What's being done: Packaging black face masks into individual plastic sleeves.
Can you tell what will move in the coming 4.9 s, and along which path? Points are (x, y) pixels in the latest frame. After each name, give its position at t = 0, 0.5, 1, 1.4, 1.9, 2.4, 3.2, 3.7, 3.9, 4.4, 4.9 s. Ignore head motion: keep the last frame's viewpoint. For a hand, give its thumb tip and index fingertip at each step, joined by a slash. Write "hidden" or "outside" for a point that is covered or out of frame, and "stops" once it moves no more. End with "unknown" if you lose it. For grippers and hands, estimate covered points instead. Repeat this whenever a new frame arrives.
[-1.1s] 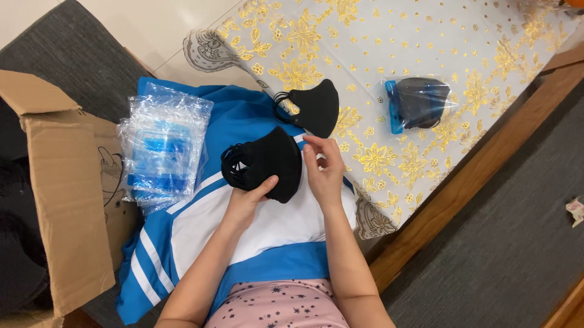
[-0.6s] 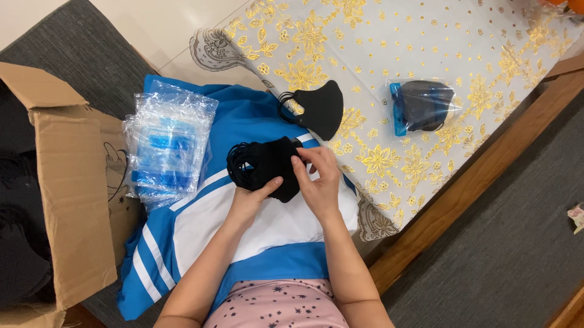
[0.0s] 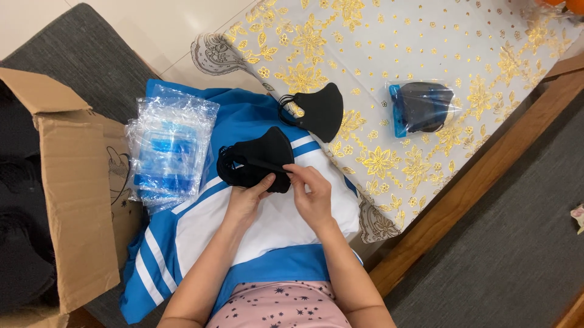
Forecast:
stack of black face masks: (256, 167) (256, 160) (257, 158) (260, 159) (266, 164) (261, 168) (246, 158) (243, 156) (245, 158) (251, 158) (254, 160)
black face mask: (269, 153) (319, 108) (316, 108) (314, 107) (315, 110) (315, 110) (315, 110) hidden hidden hidden hidden
black face mask: hidden hidden hidden hidden hidden hidden (268, 147) (315, 103) stops
left hand: (278, 171)/(270, 165) (275, 168)/(265, 159) (276, 167)/(265, 157) (280, 168)/(267, 157) (285, 173)/(267, 160) (280, 175)/(267, 162) (271, 167)/(261, 157) (261, 166)/(250, 155) (262, 168)/(251, 156) (267, 169)/(257, 157) (267, 175)/(260, 158)
right hand: (292, 171)/(285, 166) (334, 127)/(336, 123) (331, 127)/(342, 117) (330, 126)/(344, 116) (289, 179)/(306, 152) (291, 167)/(303, 137) (278, 175)/(275, 170) (323, 128)/(324, 126) (327, 125)/(328, 122) (320, 126)/(344, 110) (314, 128)/(335, 107)

